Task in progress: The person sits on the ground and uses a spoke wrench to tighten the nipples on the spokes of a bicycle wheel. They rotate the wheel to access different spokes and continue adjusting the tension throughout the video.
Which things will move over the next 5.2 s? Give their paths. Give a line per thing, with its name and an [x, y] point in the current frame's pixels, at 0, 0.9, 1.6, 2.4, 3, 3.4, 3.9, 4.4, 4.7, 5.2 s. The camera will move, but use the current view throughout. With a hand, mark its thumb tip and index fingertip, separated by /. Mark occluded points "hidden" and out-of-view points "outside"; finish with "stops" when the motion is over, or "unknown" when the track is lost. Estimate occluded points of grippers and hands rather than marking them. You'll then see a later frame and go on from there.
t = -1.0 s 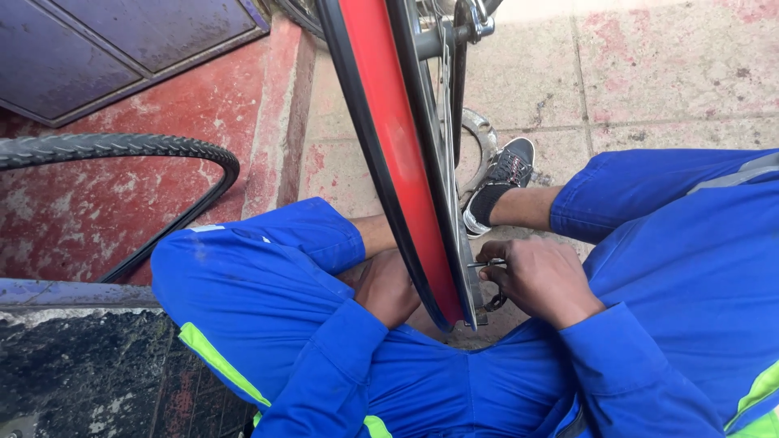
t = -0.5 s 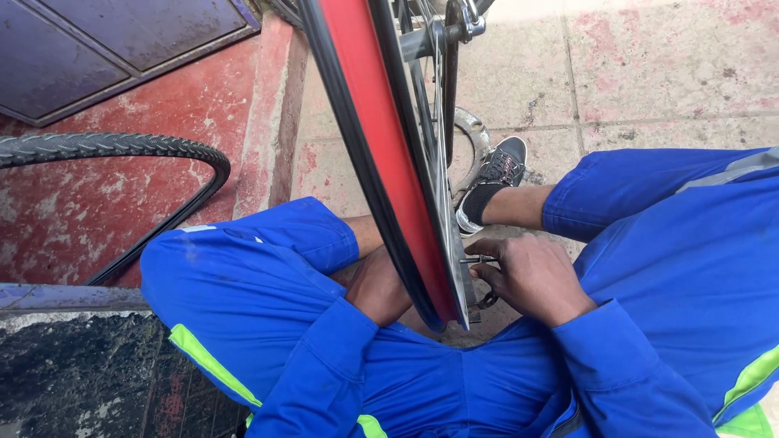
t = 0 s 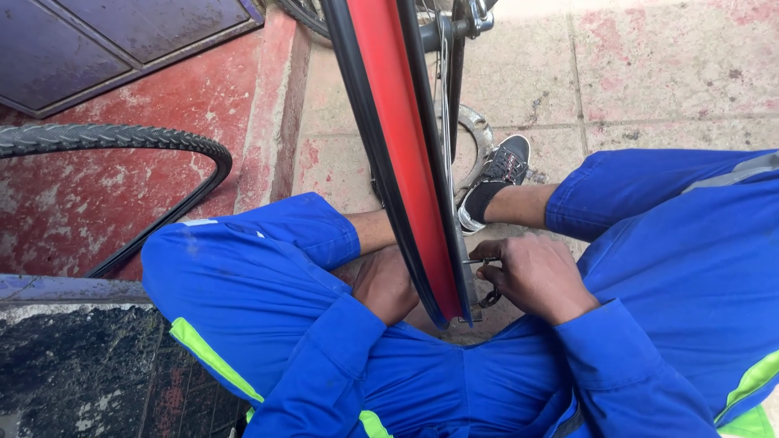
bicycle wheel with red rim tape: [408, 152] [397, 145] [442, 165] [429, 146] [405, 144] [400, 145] [406, 144] [413, 147] [395, 141] [381, 142]
left hand: [422, 259]/[424, 263] [434, 268]/[434, 262] [430, 268]/[434, 257] [436, 276]/[440, 262] [431, 274]/[445, 257] [433, 278]/[444, 254] [439, 282]/[446, 250] [443, 288]/[446, 249] [459, 318]/[447, 279] [536, 327]/[510, 267]
right hand: [486, 269]/[481, 258] [484, 272]/[482, 261] [490, 265]/[504, 273] [515, 244]/[520, 253] [479, 253]/[508, 275] [491, 237]/[503, 273] [467, 254]/[499, 271] [470, 252]/[504, 278] [487, 234]/[501, 261] [493, 235]/[497, 253]

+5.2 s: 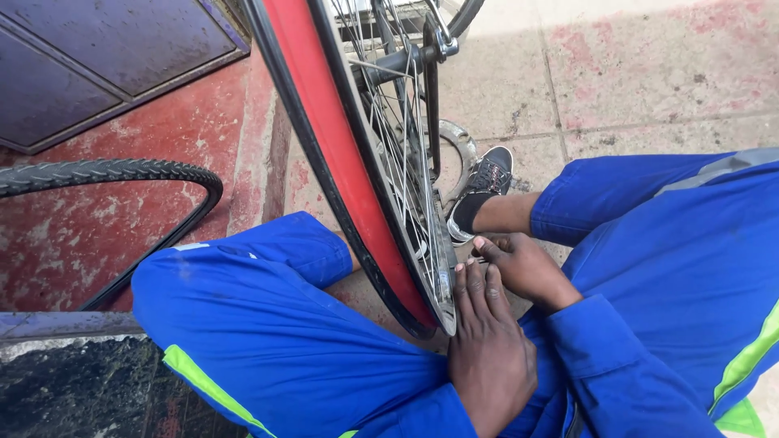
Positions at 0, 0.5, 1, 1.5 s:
left hand: [523, 337]/[494, 278] [510, 305]/[477, 247] [496, 301]/[466, 252] [515, 296]/[474, 244]
right hand: [479, 246]/[485, 263] [483, 242]/[476, 265] [473, 243]/[472, 269] [483, 243]/[470, 252]

